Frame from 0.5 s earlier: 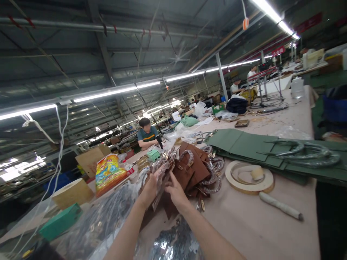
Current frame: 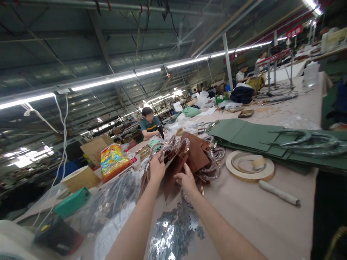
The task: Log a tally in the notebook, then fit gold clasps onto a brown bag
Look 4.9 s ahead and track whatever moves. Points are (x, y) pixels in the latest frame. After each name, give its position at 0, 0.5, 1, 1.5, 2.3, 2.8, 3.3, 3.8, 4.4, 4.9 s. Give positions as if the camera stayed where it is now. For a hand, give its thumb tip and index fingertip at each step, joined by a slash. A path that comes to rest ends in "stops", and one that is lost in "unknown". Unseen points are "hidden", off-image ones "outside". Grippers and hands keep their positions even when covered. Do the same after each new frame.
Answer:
left hand: (163, 157)/(165, 152) (170, 155)/(167, 154) (164, 153)/(162, 141) (174, 165)/(176, 168) (184, 164)/(179, 160) (178, 157)/(175, 160) (178, 157)/(176, 150) (178, 148)/(175, 152) (175, 156)/(171, 150) (174, 159)/(173, 151)

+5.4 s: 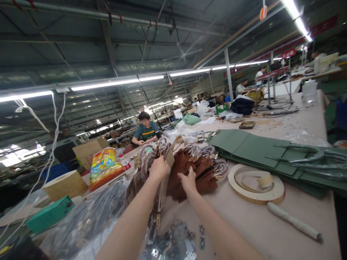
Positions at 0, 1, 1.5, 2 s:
left hand: (166, 165)/(165, 162) (174, 155)/(181, 142) (182, 153)/(177, 154) (182, 154)/(181, 150)
right hand: (180, 174)/(187, 166) (184, 172)/(186, 160) (176, 170)/(178, 155) (187, 167)/(191, 156)

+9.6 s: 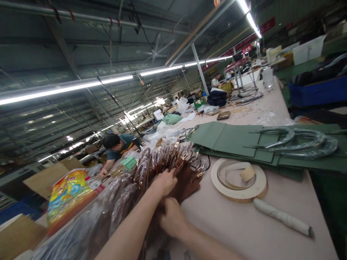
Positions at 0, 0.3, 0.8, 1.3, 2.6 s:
stack of brown bag panels with handles: (155, 184) (156, 184) (158, 183) (150, 201) (147, 213)
left hand: (173, 178)/(175, 171) (176, 179)/(178, 171) (180, 179)/(182, 172) (195, 206)/(184, 185) outside
right hand: (160, 215)/(150, 204) (189, 204)/(194, 182) (193, 185)/(200, 171) (192, 190)/(196, 176) unknown

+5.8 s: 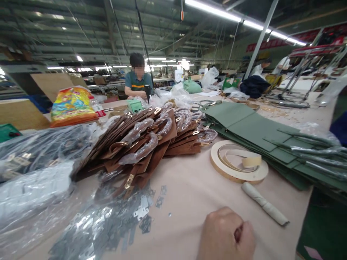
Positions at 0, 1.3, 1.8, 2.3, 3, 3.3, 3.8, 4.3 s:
left hand: (248, 230)/(239, 243) outside unknown

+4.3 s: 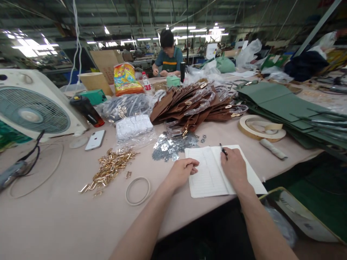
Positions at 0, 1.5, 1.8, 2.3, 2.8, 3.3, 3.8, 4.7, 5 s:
black pen: (224, 153) (204, 144) (193, 149) (184, 159) (185, 162) (188, 173) (191, 179) (189, 180) (188, 180)
black pen cap: (222, 148) (204, 139) (198, 139) (185, 153) (176, 150) (170, 152) stops
left hand: (192, 165)/(199, 165) (208, 180)/(204, 161) (203, 172)/(199, 154) (193, 155)/(196, 155) (184, 147)/(185, 151) (179, 149)/(182, 151) stops
right hand: (224, 153)/(223, 149) (210, 142)/(210, 139) (206, 143)/(206, 141) (195, 162)/(192, 162) (197, 161)/(193, 155) (206, 179)/(206, 175) (197, 186)/(200, 189) (194, 188)/(197, 191) (193, 187)/(196, 192)

